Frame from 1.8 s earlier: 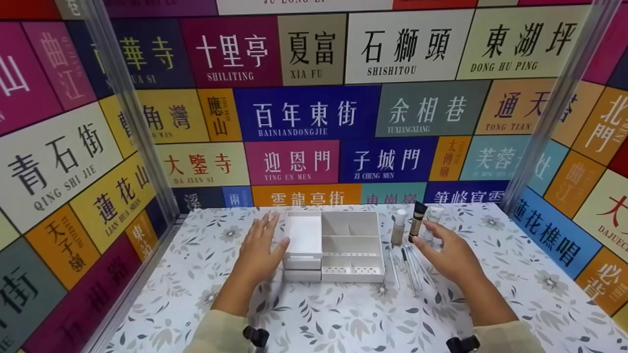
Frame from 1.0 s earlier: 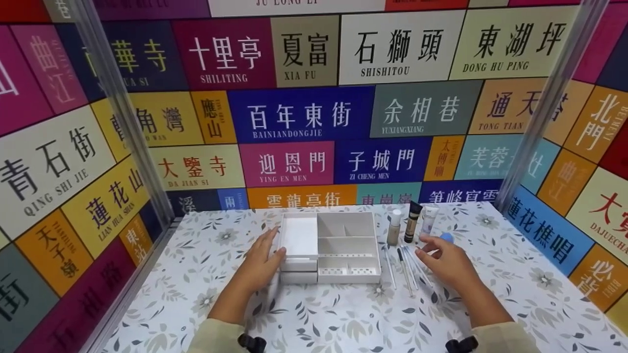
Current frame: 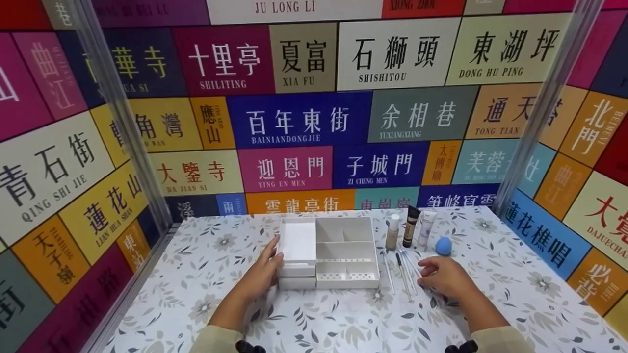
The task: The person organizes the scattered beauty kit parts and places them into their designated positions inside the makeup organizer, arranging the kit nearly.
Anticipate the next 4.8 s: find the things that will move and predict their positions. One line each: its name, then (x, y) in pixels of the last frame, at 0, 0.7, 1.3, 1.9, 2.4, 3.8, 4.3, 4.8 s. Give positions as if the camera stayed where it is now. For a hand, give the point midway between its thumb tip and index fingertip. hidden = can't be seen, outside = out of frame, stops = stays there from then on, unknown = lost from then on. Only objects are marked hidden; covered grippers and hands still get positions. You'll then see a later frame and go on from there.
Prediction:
slim white makeup brush: (415, 269) (417, 266) (408, 257) (390, 245) (356, 230) (298, 230) (292, 238) (286, 242)
right hand: (424, 268) (429, 267) (420, 258) (395, 243) (363, 230) (304, 224) (297, 231) (297, 232)

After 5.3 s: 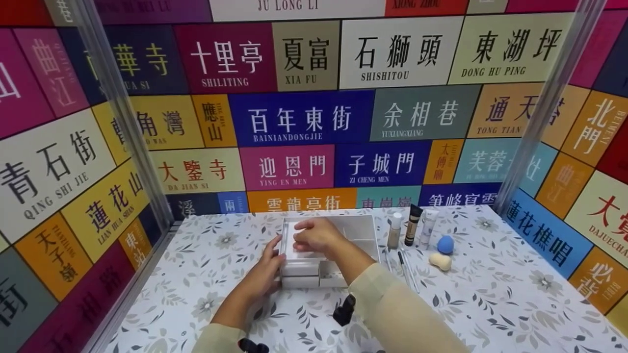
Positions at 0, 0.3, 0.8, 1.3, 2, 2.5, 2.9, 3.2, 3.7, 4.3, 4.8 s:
right hand: (300, 228) (308, 222) (340, 229) (380, 230) (414, 237) (418, 248) (422, 255) (419, 262) (418, 266) (420, 267) (424, 265)

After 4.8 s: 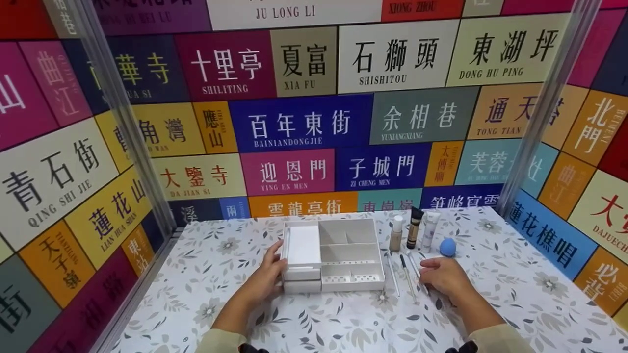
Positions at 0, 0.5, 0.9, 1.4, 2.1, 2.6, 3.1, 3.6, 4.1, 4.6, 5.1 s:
slim white makeup brush: (417, 272) (415, 263) (410, 262) (394, 260) (360, 248) (341, 245) (318, 236) (305, 234) (302, 240) (302, 241) (292, 245)
right hand: (426, 267) (422, 258) (415, 255) (399, 249) (365, 242) (346, 238) (324, 230) (311, 227) (308, 234) stops

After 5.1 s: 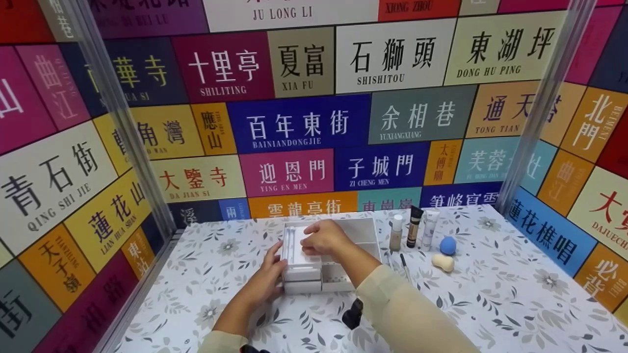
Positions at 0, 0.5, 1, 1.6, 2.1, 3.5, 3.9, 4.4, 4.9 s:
right hand: (308, 234) (313, 229) (346, 232) (385, 234) (404, 238) (412, 265) (413, 268) (416, 263) (412, 255)

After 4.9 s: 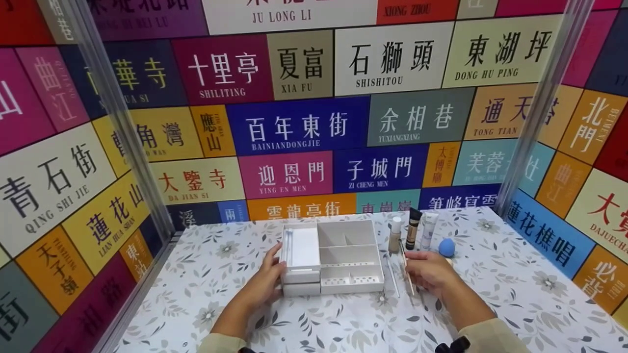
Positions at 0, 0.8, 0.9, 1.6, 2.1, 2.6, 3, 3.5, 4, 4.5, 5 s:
black-tipped spoolie brush: (406, 266) (399, 258) (397, 258) (367, 252) (335, 246) (314, 240) (306, 237) (304, 241) (297, 247) stops
right hand: (411, 257) (402, 249) (401, 249) (371, 245) (340, 239) (319, 230) (313, 227) (311, 232) (311, 232) (320, 229) (361, 233)

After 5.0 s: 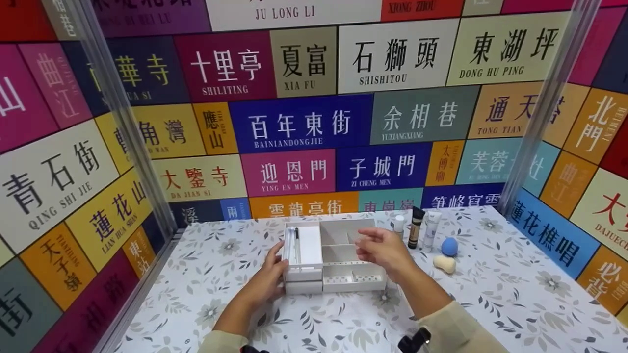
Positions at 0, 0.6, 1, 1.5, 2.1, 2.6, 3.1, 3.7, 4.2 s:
right hand: (363, 232) (390, 235) (396, 240) (401, 250) (401, 260) (397, 265) (401, 265) (402, 260) (401, 252)

